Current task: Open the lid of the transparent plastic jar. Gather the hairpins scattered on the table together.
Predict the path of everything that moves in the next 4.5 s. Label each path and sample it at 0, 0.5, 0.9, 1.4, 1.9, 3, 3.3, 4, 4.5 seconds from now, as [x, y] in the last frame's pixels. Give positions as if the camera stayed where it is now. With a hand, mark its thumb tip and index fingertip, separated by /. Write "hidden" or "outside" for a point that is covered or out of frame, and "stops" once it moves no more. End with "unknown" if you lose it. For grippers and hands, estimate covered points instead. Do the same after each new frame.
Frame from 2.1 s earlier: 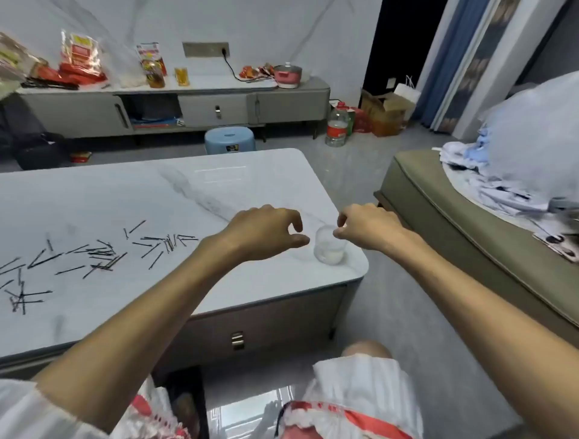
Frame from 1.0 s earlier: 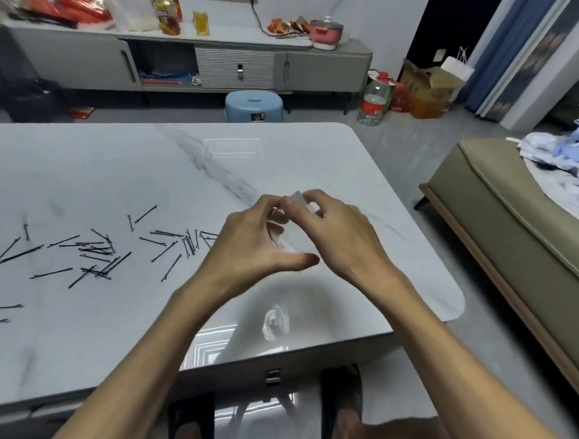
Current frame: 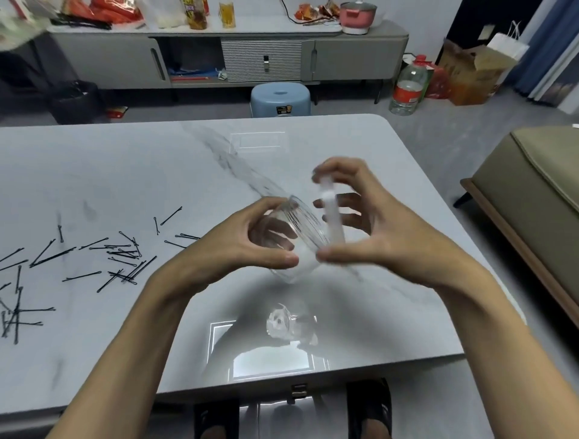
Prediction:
transparent plastic jar: [288, 237] [263, 218] [201, 214] [69, 265] [151, 290] [281, 220] stops
round clear jar lid: [331, 214] [272, 272] stops
pile of black hairpins: [118, 258] [118, 258] [118, 258] [118, 258] [118, 258] [118, 258] [82, 267] [123, 257] [131, 253]
left hand: [293, 259]/[295, 204] [274, 241]/[258, 181] [212, 235]/[181, 181] [65, 301]/[43, 235] [134, 327]/[126, 258] outside outside [78, 255]/[79, 234] [111, 250]/[115, 230]
right hand: [320, 237]/[323, 172] [322, 246]/[316, 239] [260, 232]/[255, 226] [66, 265]/[68, 237] [159, 277]/[149, 274] [153, 258]/[187, 236] [154, 238]/[183, 220] [150, 237]/[166, 222] [143, 246]/[156, 249]

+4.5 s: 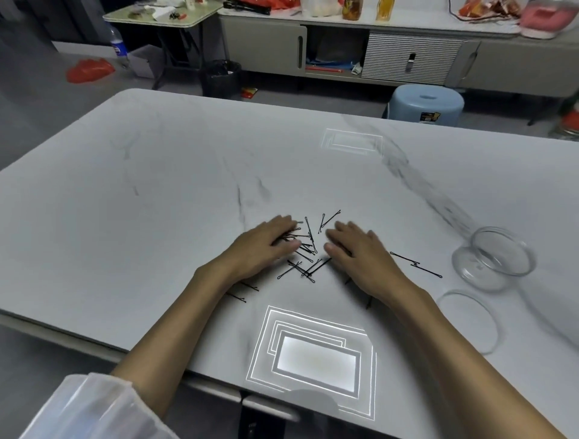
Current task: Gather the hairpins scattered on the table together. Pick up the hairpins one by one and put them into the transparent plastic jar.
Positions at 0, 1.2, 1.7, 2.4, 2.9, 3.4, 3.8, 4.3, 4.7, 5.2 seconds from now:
transparent plastic jar: [493, 259] [493, 259] [493, 259] [483, 248] [359, 235] [313, 221] [308, 220] [314, 223] [321, 230] [329, 235]
pile of black hairpins: [308, 248] [315, 247] [335, 260] [344, 276] [339, 278] stops
small bunch of black hairpins: hidden hidden hidden hidden hidden hidden [351, 250] [357, 248] [372, 221] [342, 242]
left hand: [297, 241]/[295, 219] [319, 255]/[305, 228] [321, 258]/[319, 238] [349, 230]/[349, 227] [381, 274]/[352, 202] [335, 244]/[297, 192] [332, 245]/[294, 189] [334, 249]/[300, 193] [338, 263]/[314, 194] [340, 270]/[325, 205]
right hand: [328, 247]/[332, 251] [323, 268]/[337, 232] [362, 241]/[359, 227] [461, 258]/[501, 227] [352, 234]/[365, 193] [398, 261]/[394, 265] [356, 248]/[365, 250] [385, 258]/[376, 255] [389, 221]/[380, 221] [347, 225]/[343, 214]

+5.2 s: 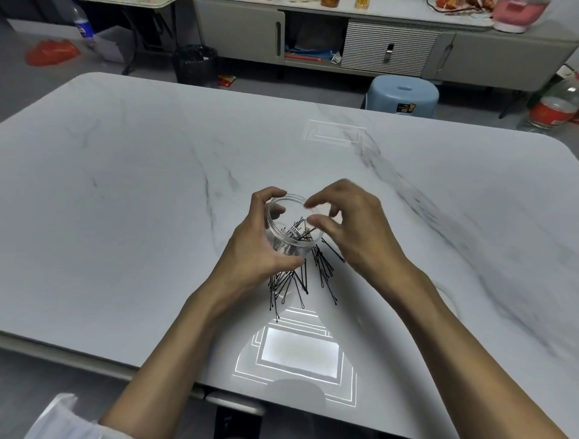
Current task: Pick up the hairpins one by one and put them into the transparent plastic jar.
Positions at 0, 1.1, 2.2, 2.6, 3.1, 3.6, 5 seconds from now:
transparent plastic jar: [293, 226] [270, 214] [266, 210] [278, 221] [268, 211] [269, 213] [255, 210]
black hairpin: hidden [329, 243] [326, 258] [334, 190] hidden hidden hidden
black hairpin: hidden hidden hidden hidden hidden [326, 260] [317, 238]
left hand: [304, 262]/[287, 195] [298, 240]/[259, 184] [294, 236]/[254, 179] [303, 251]/[271, 186] [295, 240]/[257, 182] [296, 241]/[258, 183] [283, 236]/[242, 181]
right hand: [311, 215]/[307, 204] [358, 252]/[352, 250] [352, 264]/[349, 261] [351, 195]/[343, 199] [316, 255]/[340, 253] [348, 268]/[347, 270] [346, 253]/[339, 253]

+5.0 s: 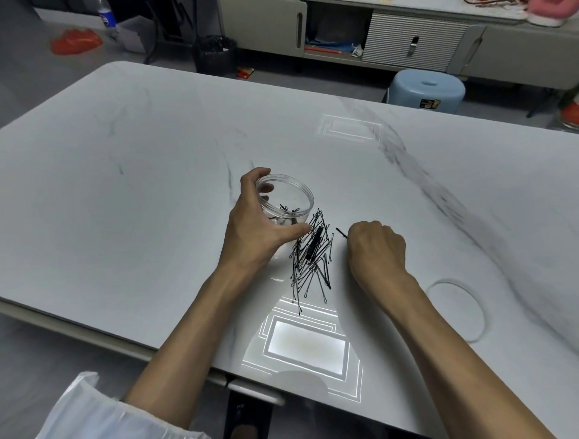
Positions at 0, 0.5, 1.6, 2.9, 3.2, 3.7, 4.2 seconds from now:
transparent plastic jar: [284, 202] [306, 219] [292, 204] [302, 209] [303, 210] [300, 210] [303, 216]
black hairpin: [342, 234] [311, 217] hidden hidden hidden hidden hidden
black hairpin: hidden hidden [336, 245] [347, 243] [339, 237] [351, 225] hidden
left hand: [310, 230]/[271, 172] [326, 252]/[301, 185] [317, 232]/[279, 173] [323, 242]/[291, 178] [324, 242]/[292, 179] [323, 242]/[290, 179] [324, 248]/[297, 182]
right hand: [370, 250]/[364, 250] [325, 205]/[320, 201] [356, 262]/[356, 262] [346, 264]/[353, 240] [344, 250]/[350, 248] [373, 232]/[368, 231] [333, 196]/[326, 189]

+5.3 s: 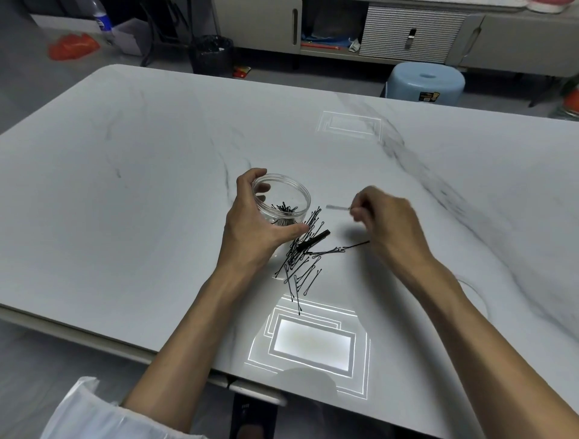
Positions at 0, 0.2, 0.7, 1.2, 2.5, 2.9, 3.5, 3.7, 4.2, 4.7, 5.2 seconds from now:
transparent plastic jar: [281, 202] [299, 215] [289, 206] [289, 206] [287, 206] [279, 202] [280, 202] [280, 201] [302, 217] [269, 196] [272, 198]
black hairpin: [338, 207] [313, 196] hidden hidden hidden hidden hidden hidden hidden hidden hidden
small bunch of black hairpins: hidden hidden hidden hidden hidden hidden [298, 275] [311, 253] [306, 221] hidden hidden
left hand: [310, 231]/[270, 172] [324, 247]/[292, 181] [311, 237]/[276, 176] [312, 236]/[275, 175] [312, 236]/[276, 175] [305, 230]/[266, 172] [306, 230]/[267, 172] [306, 229]/[267, 171] [323, 249]/[296, 183] [299, 221]/[254, 168] [300, 223]/[257, 170]
right hand: [361, 209]/[356, 210] [327, 201]/[325, 199] [365, 244]/[358, 243] [332, 246]/[330, 247] [329, 212]/[327, 208] [338, 252]/[332, 253] [319, 259]/[312, 263] [334, 248]/[331, 250] [312, 216]/[308, 211] [315, 282]/[305, 272] [318, 264]/[311, 267]

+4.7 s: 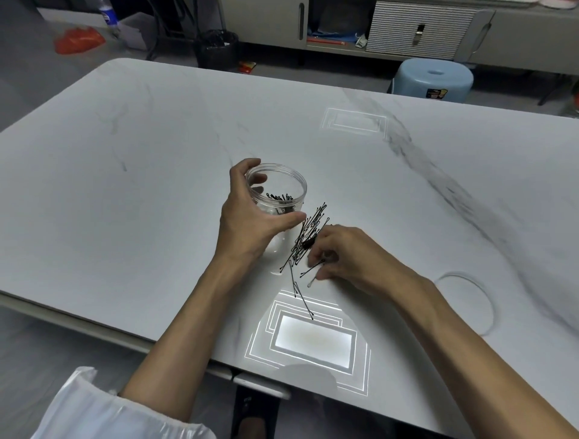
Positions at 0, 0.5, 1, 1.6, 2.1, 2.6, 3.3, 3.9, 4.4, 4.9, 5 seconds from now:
transparent plastic jar: [275, 191] [279, 193] [300, 207] [268, 191] [274, 193] [281, 195] [271, 190] [273, 191] [271, 191] [286, 196] [277, 192]
pile of black hairpins: [305, 240] [305, 240] [305, 240] [305, 240] [305, 240] [305, 240] [305, 240] [301, 253] stops
pair of black hairpins: [313, 272] [308, 269] [315, 190] hidden hidden hidden hidden hidden hidden hidden hidden
small bunch of black hairpins: hidden hidden hidden [316, 215] [322, 211] [325, 176] hidden hidden hidden hidden hidden
small bunch of black hairpins: hidden hidden hidden hidden hidden hidden hidden [308, 242] [317, 207] hidden hidden
left hand: [305, 217]/[260, 163] [306, 219]/[264, 165] [322, 240]/[290, 174] [297, 218]/[253, 164] [305, 220]/[260, 164] [309, 223]/[268, 166] [300, 217]/[256, 164] [302, 218]/[258, 163] [301, 218]/[257, 164] [308, 226]/[272, 166] [304, 221]/[262, 164]
right hand: [319, 278]/[310, 267] [323, 260]/[317, 263] [328, 193]/[326, 190] [327, 216]/[312, 211] [351, 214]/[340, 213] [344, 176]/[340, 169] [318, 230]/[321, 221] [337, 232]/[322, 236] [348, 218]/[333, 212] [321, 195]/[317, 188] [338, 235]/[336, 231]

